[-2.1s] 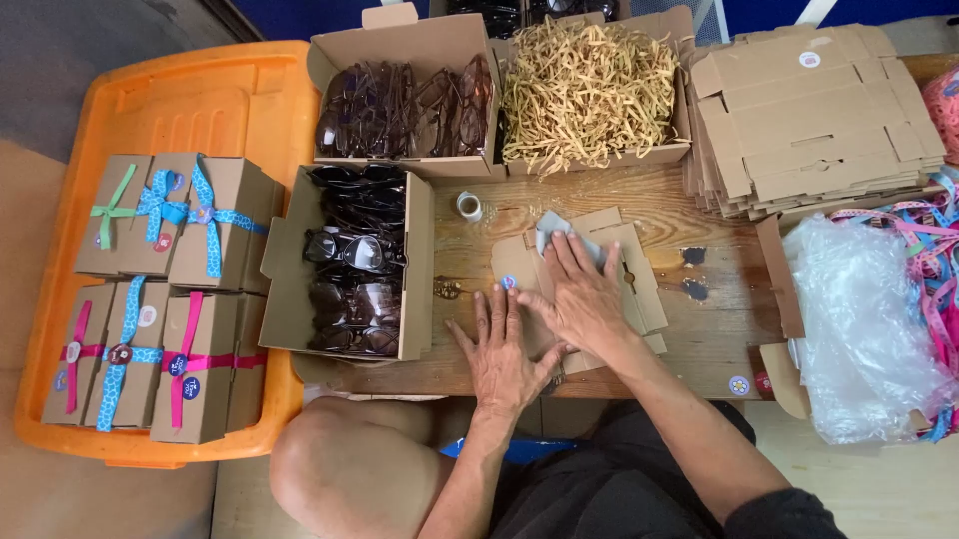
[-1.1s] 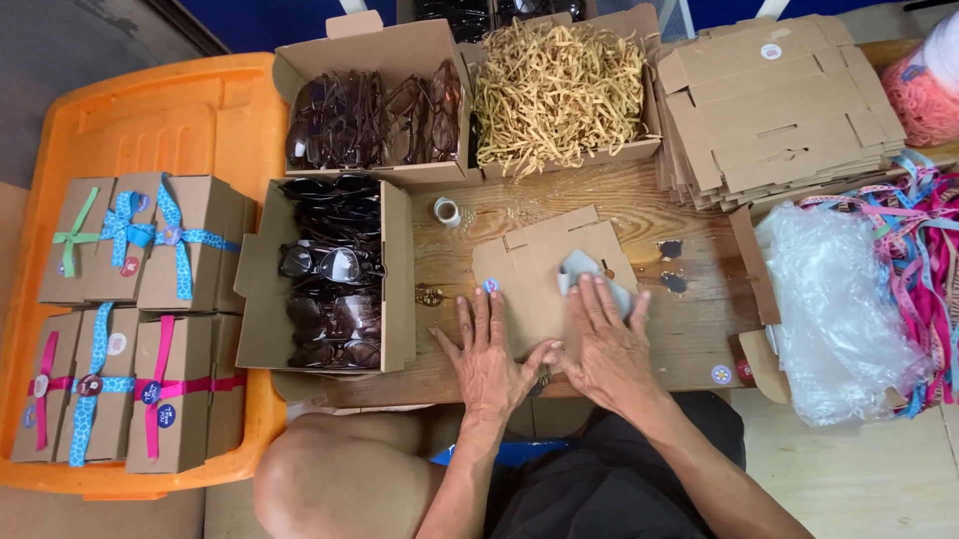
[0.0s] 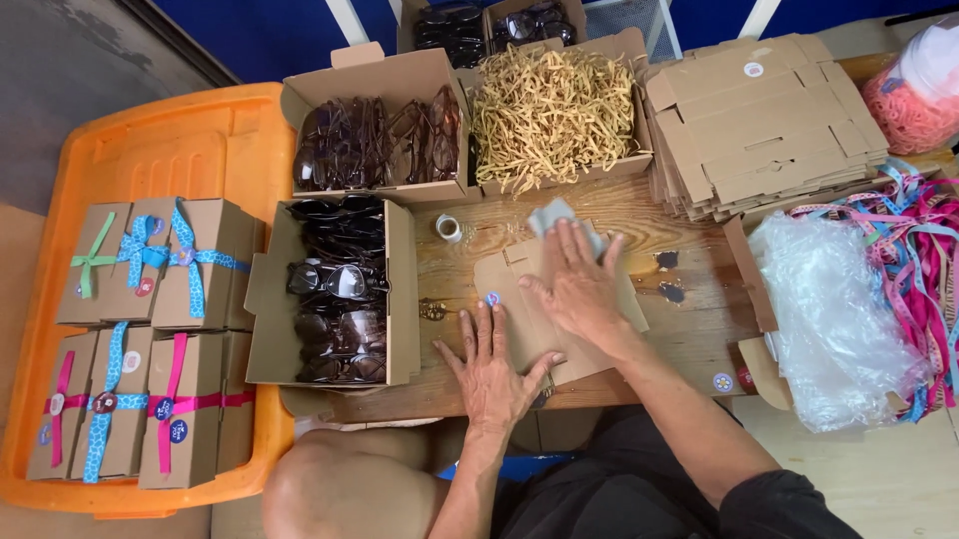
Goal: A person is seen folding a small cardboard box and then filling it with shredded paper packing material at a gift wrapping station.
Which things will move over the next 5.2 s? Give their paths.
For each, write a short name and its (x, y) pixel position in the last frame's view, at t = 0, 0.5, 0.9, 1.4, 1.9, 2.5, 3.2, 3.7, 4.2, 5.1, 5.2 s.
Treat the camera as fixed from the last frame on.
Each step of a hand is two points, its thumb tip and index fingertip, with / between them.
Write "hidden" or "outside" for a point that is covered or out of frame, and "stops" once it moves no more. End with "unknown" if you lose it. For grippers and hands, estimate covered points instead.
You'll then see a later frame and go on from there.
small light grey cloth: (565, 229) (567, 220) (617, 284) (548, 234) (550, 242) (499, 253) (536, 255) (519, 294) (535, 230) (512, 267) (510, 287)
left hand: (557, 359)/(500, 308) (556, 359)/(501, 308) (504, 331)/(487, 313) (544, 345)/(489, 311) (543, 342)/(487, 311) (534, 346)/(487, 312) (531, 350)/(487, 311) (530, 351)/(487, 310) (547, 347)/(487, 311) (537, 351)/(487, 310) (538, 354)/(488, 312)
right hand: (517, 275)/(551, 232) (532, 270)/(555, 225) (569, 348)/(603, 292) (517, 298)/(535, 238) (524, 308)/(542, 254) (467, 316)/(488, 261) (489, 326)/(525, 267) (486, 364)/(510, 306) (500, 287)/(524, 237) (479, 338)/(493, 279) (493, 365)/(497, 297)

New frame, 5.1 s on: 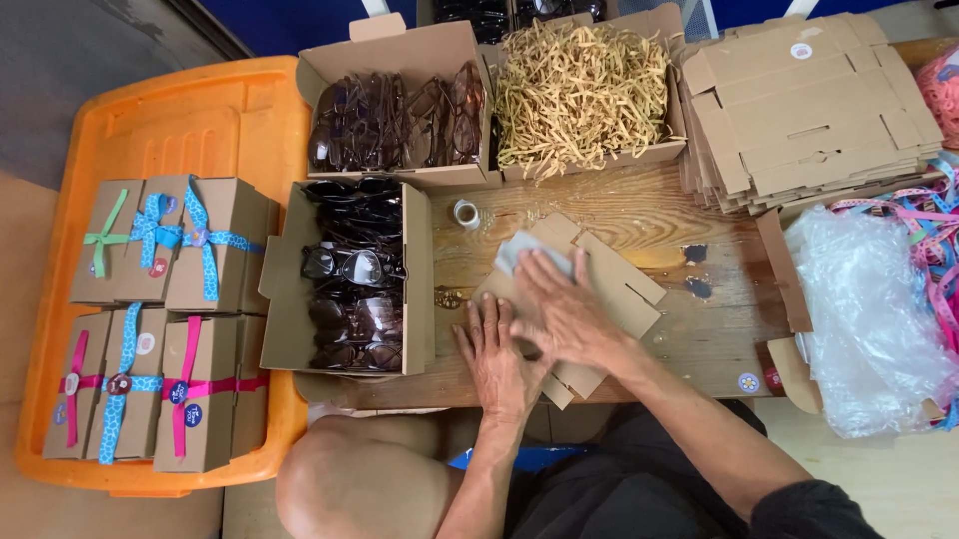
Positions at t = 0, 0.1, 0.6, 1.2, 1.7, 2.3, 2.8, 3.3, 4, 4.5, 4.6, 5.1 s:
flat die-cut cardboard box blank: (565, 307) (564, 306) (563, 308) (563, 310) (572, 310) (627, 237) (566, 303) (574, 304) (564, 290) stops
small light grey cloth: (532, 258) (528, 278) (589, 265) (684, 238) (690, 243) (679, 233) (671, 225) (612, 238) (591, 245) (604, 242) (612, 244) (595, 262)
left hand: (554, 344)/(504, 302) (555, 347)/(505, 303) (574, 352)/(504, 303) (583, 364)/(505, 301) (581, 360)/(510, 300) (557, 333)/(502, 291) (564, 339)/(499, 296) (575, 344)/(537, 295) (570, 332)/(544, 311) stops
right hand: (496, 331)/(511, 269) (509, 358)/(515, 288) (546, 342)/(570, 277) (622, 272)/(668, 231) (604, 279)/(621, 246) (636, 269)/(649, 263) (649, 242)/(664, 223) (633, 255)/(631, 241) (599, 250)/(598, 248) (620, 267)/(616, 254) (635, 260)/(626, 252) (624, 253)/(621, 247)

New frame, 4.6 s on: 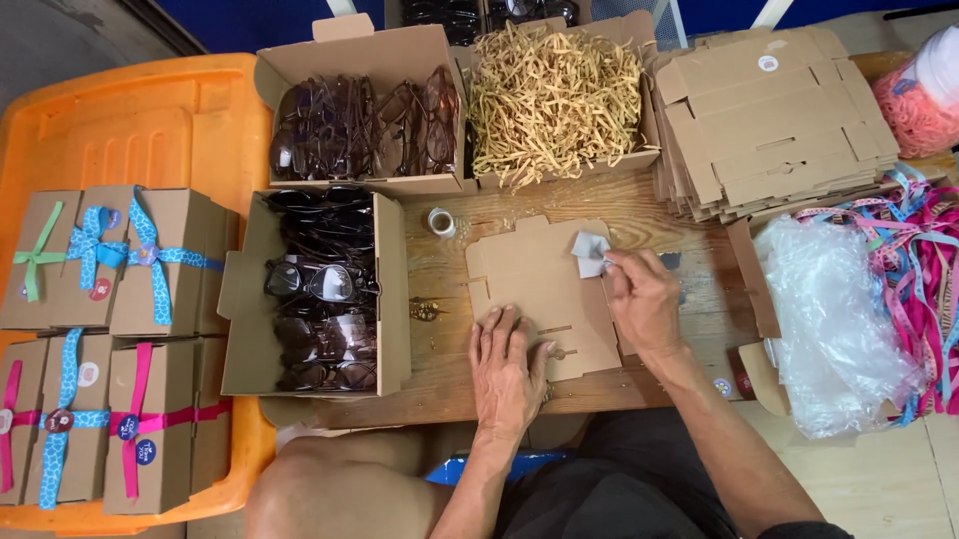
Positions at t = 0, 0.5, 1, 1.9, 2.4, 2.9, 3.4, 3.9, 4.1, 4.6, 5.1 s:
small light grey cloth: (590, 253) (575, 271) (573, 270) (595, 239) (594, 241) (600, 272) (603, 265) (548, 239) (523, 244) (543, 242) (582, 242)
right hand: (613, 268)/(605, 261) (603, 263)/(600, 256) (593, 262)/(591, 267) (555, 273)/(580, 250) (547, 284)/(576, 234) (555, 312)/(580, 265) (547, 318)/(586, 262) (505, 294)/(533, 237) (483, 296)/(505, 244) (500, 286)/(525, 237) (538, 286)/(568, 236)

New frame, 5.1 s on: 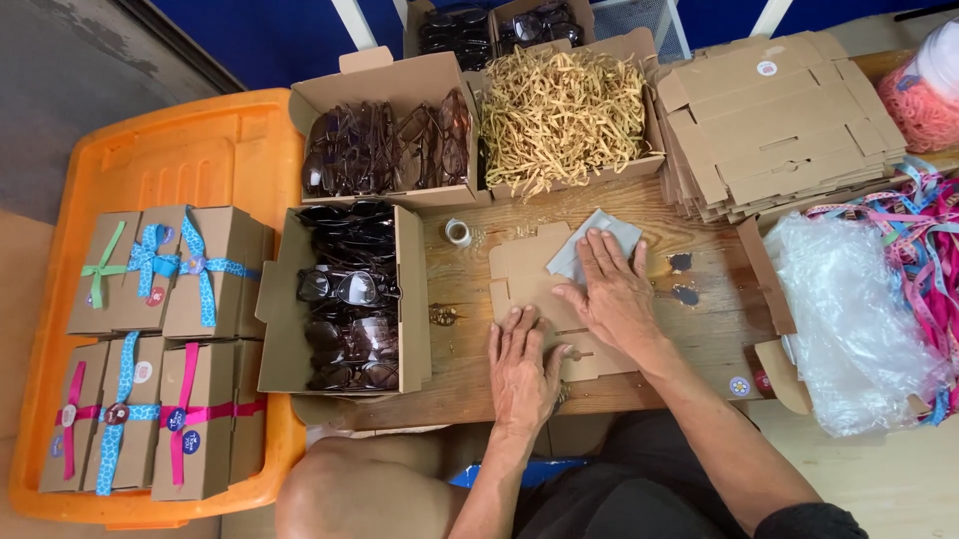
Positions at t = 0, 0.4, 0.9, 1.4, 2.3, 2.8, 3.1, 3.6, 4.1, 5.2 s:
small light grey cloth: (593, 247) (552, 241) (501, 256) (518, 282) (557, 283) (600, 264) (596, 252) (572, 245) (530, 253) (533, 253)
left hand: (573, 346)/(545, 322) (571, 347)/(546, 324) (569, 346)/(545, 326) (563, 349)/(543, 318) (561, 348)/(536, 336) stops
right hand: (552, 291)/(580, 242) (515, 289)/(537, 239) (480, 312)/(482, 257) (508, 339)/(500, 284) (537, 332)/(543, 281) (576, 305)/(593, 256) (567, 295)/(592, 248) (522, 290)/(559, 240) (487, 309)/(514, 254) (487, 303)/(510, 265)

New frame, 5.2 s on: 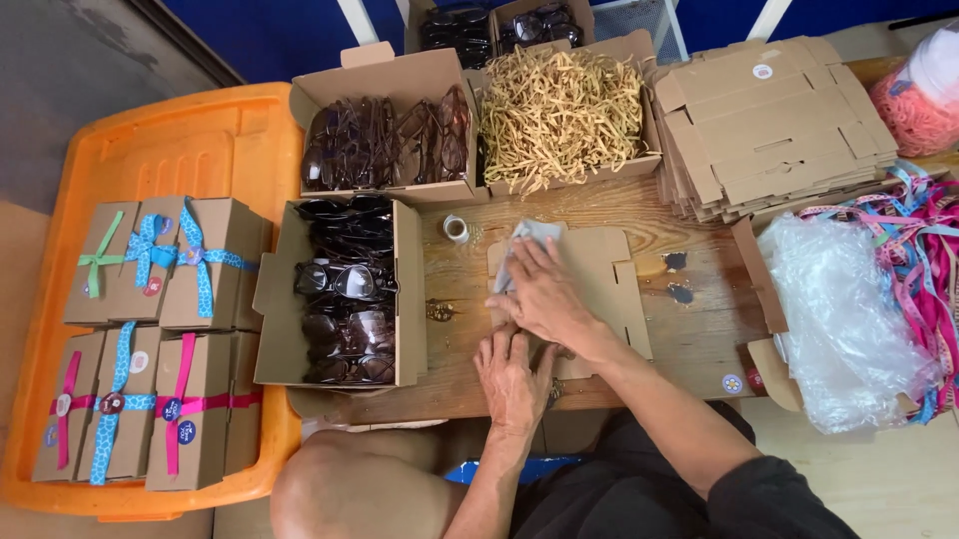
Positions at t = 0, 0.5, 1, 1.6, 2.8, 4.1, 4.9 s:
small light grey cloth: (529, 252) (601, 242) (590, 279) (604, 240) (552, 244) (583, 308) (591, 276)
left hand: (558, 347)/(529, 334) (563, 345)/(531, 330) (559, 347)/(532, 331) (559, 343)/(533, 322) (566, 347)/(515, 296) (556, 351)/(506, 313) (558, 349)/(510, 311)
right hand: (483, 301)/(507, 263) (544, 280)/(579, 239) (542, 328)/(571, 279) (567, 274)/(583, 238) (509, 295)/(530, 246) (549, 379)/(561, 317) (554, 335)/(571, 279)

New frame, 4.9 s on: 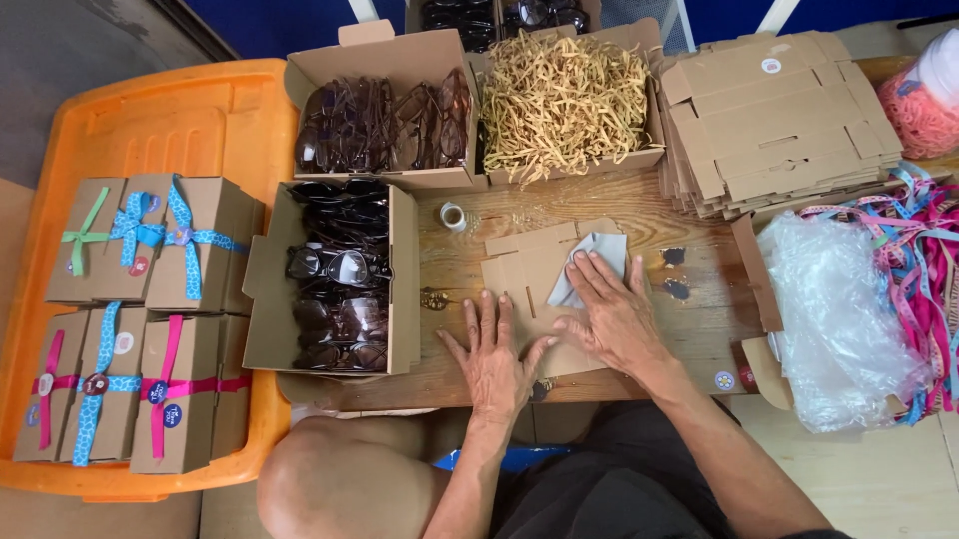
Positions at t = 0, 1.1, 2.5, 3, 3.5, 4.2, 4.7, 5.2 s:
small light grey cloth: (589, 268) (563, 248) (508, 271) (487, 265) (508, 301) (526, 271) (576, 296) (554, 230)
left hand: (553, 341)/(505, 301) (562, 366)/(504, 314) (546, 365)/(497, 315) (552, 364)/(498, 315) (530, 366)/(503, 316) (553, 364)/(500, 317) stops
right hand: (549, 326)/(568, 271) (521, 303)/(542, 247) (481, 347)/(488, 283) (464, 328)/(467, 267) (492, 364)/(499, 295) (498, 332)/(509, 274) (548, 356)/(560, 296) (517, 278)/(537, 226)

